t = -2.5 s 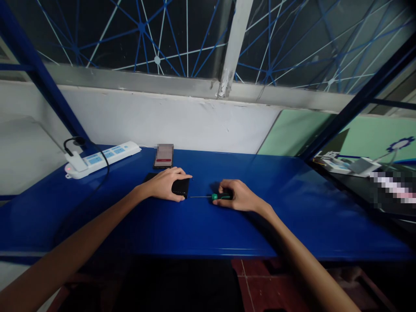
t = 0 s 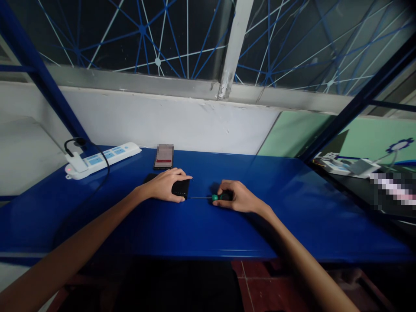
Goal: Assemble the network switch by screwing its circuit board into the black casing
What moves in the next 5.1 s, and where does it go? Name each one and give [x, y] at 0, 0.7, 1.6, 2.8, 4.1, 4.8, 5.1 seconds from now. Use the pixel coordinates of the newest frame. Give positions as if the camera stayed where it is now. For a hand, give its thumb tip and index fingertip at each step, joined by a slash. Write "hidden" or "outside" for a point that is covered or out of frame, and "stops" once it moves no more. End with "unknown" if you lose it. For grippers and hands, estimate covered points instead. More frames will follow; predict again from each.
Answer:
green and black screwdriver: [216, 198] [216, 199] [221, 191] [223, 190] [227, 186] stops
black switch casing: [172, 186] [172, 186] [169, 186] [169, 186] [161, 190] [164, 190] [165, 190]
left hand: [185, 200]/[193, 179] [186, 201]/[194, 179] [192, 191]/[195, 185] [194, 188]/[198, 187] [172, 196]/[183, 172] [156, 173]/[172, 164] unknown
right hand: [214, 203]/[219, 199] [214, 205]/[219, 199] [218, 198]/[226, 191] [219, 197]/[226, 190] [223, 191]/[232, 186] stops

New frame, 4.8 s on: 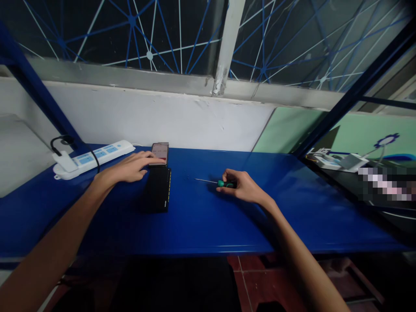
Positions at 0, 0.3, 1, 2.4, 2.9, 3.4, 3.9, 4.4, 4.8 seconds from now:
black switch casing: [158, 188] [159, 188] [162, 189] [167, 181] [154, 170] [170, 173] [184, 171] [187, 161] [178, 171]
green circuit board on metal base plate: hidden hidden hidden hidden hidden [170, 173] [184, 171] [187, 162] [183, 163]
right hand: [218, 189]/[226, 184] [218, 189]/[227, 184] [211, 193]/[217, 194] [214, 183]/[221, 187] [218, 182]/[225, 181] [173, 172]/[187, 181] [185, 169]/[202, 177] [192, 166]/[199, 170] [197, 172]/[191, 164]

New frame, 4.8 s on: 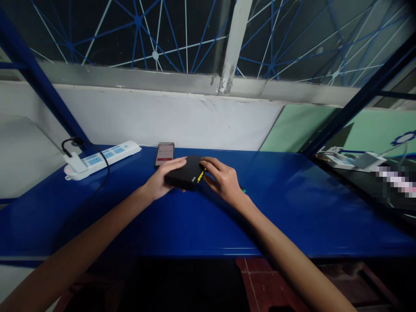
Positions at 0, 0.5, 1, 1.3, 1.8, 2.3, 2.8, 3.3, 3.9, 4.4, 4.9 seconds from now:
green and black screwdriver: [243, 191] [243, 191] [243, 191] [243, 191] [237, 186] [231, 182] [226, 178] [225, 138] [217, 162] stops
black switch casing: [187, 172] [198, 174] [219, 162] [223, 158] [197, 154] [194, 156] stops
green circuit board on metal base plate: [192, 164] [186, 166] [181, 168] [181, 195] [190, 203] [191, 200] stops
left hand: [188, 161]/[195, 159] [199, 178]/[193, 159] [183, 158]/[186, 159] [185, 188]/[194, 186] [197, 195]/[200, 188] [194, 189]/[199, 191] [195, 188]/[197, 190] [196, 186]/[198, 186] [203, 193]/[208, 191] [204, 216]/[204, 194] [203, 216]/[205, 194]
right hand: [205, 173]/[199, 165] [199, 168]/[203, 170] [219, 153]/[222, 161] [226, 148]/[225, 154] [201, 147]/[203, 153] [202, 151]/[208, 154] [231, 182]/[240, 187] [231, 127]/[231, 135] [212, 155]/[219, 159] stops

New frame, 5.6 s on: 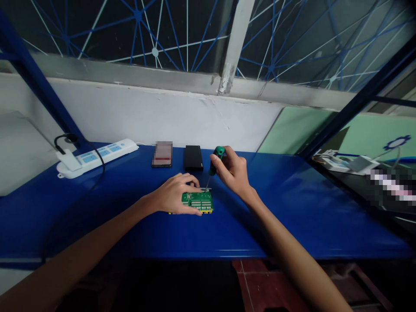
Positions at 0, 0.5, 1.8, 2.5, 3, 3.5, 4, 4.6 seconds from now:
left hand: [201, 216]/[201, 194] [203, 206]/[202, 195] [209, 184]/[210, 183] [209, 185]/[209, 184] [207, 187]/[210, 186] [207, 186]/[208, 185] [208, 187]/[210, 186] [208, 186]/[212, 187]
right hand: [212, 158]/[217, 161] [211, 163]/[211, 160] [210, 166]/[207, 160] [208, 165]/[203, 167] [205, 166]/[202, 167] [202, 169]/[199, 172] stops

